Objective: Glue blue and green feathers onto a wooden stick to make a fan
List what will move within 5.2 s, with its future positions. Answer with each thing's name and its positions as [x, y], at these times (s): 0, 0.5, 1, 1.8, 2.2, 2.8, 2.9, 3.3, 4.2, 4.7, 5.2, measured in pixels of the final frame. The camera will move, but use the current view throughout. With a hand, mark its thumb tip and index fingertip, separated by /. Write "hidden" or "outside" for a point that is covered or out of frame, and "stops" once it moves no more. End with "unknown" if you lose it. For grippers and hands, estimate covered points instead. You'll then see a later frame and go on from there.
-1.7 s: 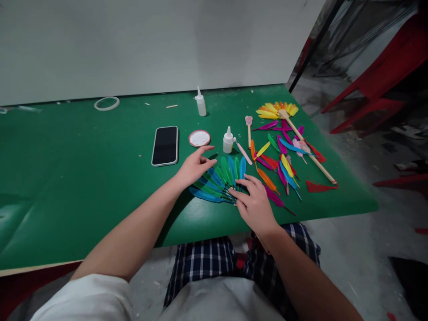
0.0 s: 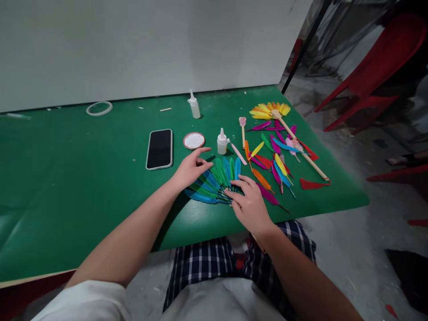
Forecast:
white glue bottle: [222, 143] [222, 143] [222, 143] [222, 143] [223, 141] [263, 125] [275, 118] [318, 117] [376, 134] [282, 142] [255, 150]
green feather: [213, 173] [212, 170] [213, 174] [187, 157] [198, 181] [204, 184] [205, 184] [204, 182] [208, 185] [225, 215] [226, 218]
left hand: [213, 164]/[212, 150] [204, 153]/[205, 147] [213, 166]/[212, 150] [201, 158]/[205, 152] [204, 171]/[208, 162] [205, 173]/[212, 167] [206, 173]/[213, 168] [207, 173]/[215, 166] [210, 175]/[219, 169] [226, 203]/[236, 199] [227, 206]/[236, 203]
right hand: [236, 196]/[224, 192] [235, 197]/[224, 192] [236, 196]/[225, 191] [225, 149]/[225, 147] [213, 147]/[218, 138] [264, 116]/[271, 95] [269, 119]/[281, 91] [339, 104]/[333, 105] outside/[392, 92] [310, 106]/[274, 126] [273, 121]/[246, 144]

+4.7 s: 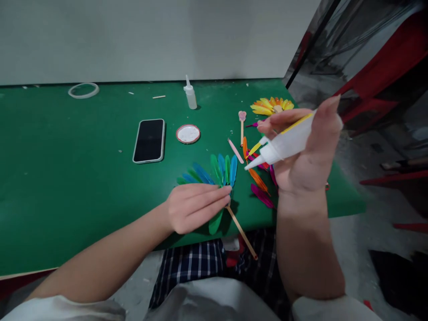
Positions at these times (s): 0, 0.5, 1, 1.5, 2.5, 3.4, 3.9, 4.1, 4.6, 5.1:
white glue bottle: [288, 143] [254, 149] [250, 150] [262, 136] [296, 188] [243, 183] [255, 199] [253, 203] [233, 217] [232, 216]
green feather: [216, 220] [218, 223] [217, 223] [217, 223] [201, 146] [215, 137] stops
blue feather: [202, 174] [202, 174] [202, 174] [202, 174] [202, 174] [209, 169] [212, 173] [212, 174] [213, 175] [209, 169]
left hand: [217, 207]/[229, 203] [218, 211]/[228, 207] [217, 210]/[228, 207] [217, 211]/[230, 208] [195, 140]/[207, 134] [209, 160]/[209, 140] [210, 164]/[211, 138] [212, 165]/[213, 139] [213, 167]/[214, 142] [207, 152]/[208, 138]
right hand: [328, 100]/[279, 123] [279, 117]/[245, 142] [269, 118]/[244, 142] [272, 119]/[259, 109] [286, 191]/[291, 188] [230, 185]/[237, 183] [242, 195]/[248, 197] [241, 198]/[242, 192] [235, 215]/[223, 196] [234, 216]/[221, 195]

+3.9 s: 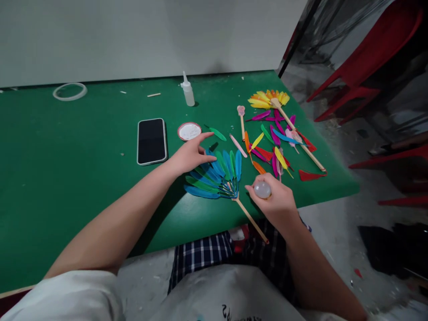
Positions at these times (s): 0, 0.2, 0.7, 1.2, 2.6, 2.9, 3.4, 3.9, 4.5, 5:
white glue bottle: [262, 189] [260, 194] [242, 208] [241, 207] [270, 187] [254, 178] [326, 119] [298, 132] [300, 135] [280, 130]
blue feather: [218, 169] [219, 169] [220, 171] [215, 165] [218, 167] [222, 159] [211, 214] [243, 218] [243, 215] [240, 204]
left hand: [216, 160]/[214, 134] [217, 161]/[216, 136] [219, 163]/[217, 138] [212, 149]/[211, 135] [218, 161]/[217, 136] [220, 152]/[218, 117] [233, 188]/[249, 179] [246, 206]/[260, 200] [247, 201]/[260, 195] [240, 195]/[254, 186]
right hand: [250, 187]/[256, 188] [250, 190]/[250, 184] [244, 206]/[231, 189] [243, 207]/[229, 189] [254, 187]/[255, 183] [239, 182]/[244, 179] [344, 95]/[319, 95] [352, 98]/[293, 127] [350, 100]/[296, 129] [257, 130]/[268, 131]

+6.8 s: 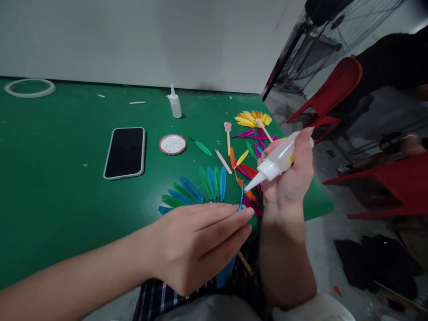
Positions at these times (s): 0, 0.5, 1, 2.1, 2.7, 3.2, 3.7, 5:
white glue bottle: [280, 160] [283, 158] [307, 167] [320, 183] [323, 166] [331, 177] [331, 178] [326, 130]
blue feather: [228, 262] [227, 264] [227, 265] [228, 268] [230, 270] [229, 272] [229, 278] hidden
left hand: [231, 248]/[250, 232] [229, 248]/[251, 231] [229, 250]/[250, 231] [227, 256]/[252, 240] [230, 254]/[255, 241] [229, 253]/[254, 246] [234, 259]/[254, 250] unknown
right hand: [308, 131]/[272, 154] [325, 131]/[278, 152] [350, 144]/[291, 158] [368, 174]/[290, 176] [354, 145]/[308, 154] [357, 162]/[302, 168] [334, 159]/[303, 168] [357, 130]/[329, 133]

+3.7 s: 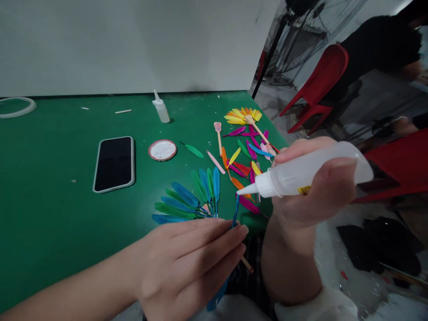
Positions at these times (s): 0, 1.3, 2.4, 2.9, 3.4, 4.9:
white glue bottle: [308, 173] [307, 121] hidden hidden [306, 163] [277, 166]
blue feather: [220, 284] hidden [241, 226] [239, 227] [178, 179] [194, 189]
right hand: [309, 153]/[282, 165] [336, 119]/[312, 124] unknown

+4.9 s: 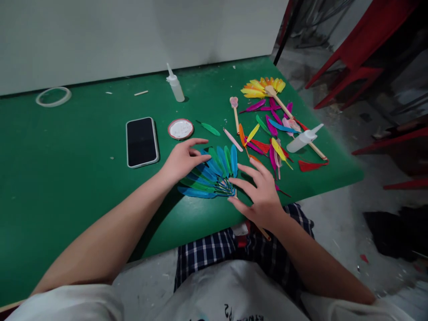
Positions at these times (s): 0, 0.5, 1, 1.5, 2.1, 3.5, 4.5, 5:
right hand: [233, 197]/[230, 180] [228, 202]/[226, 187] [229, 200]/[226, 187] [229, 199]/[228, 184] [229, 200]/[227, 187] stops

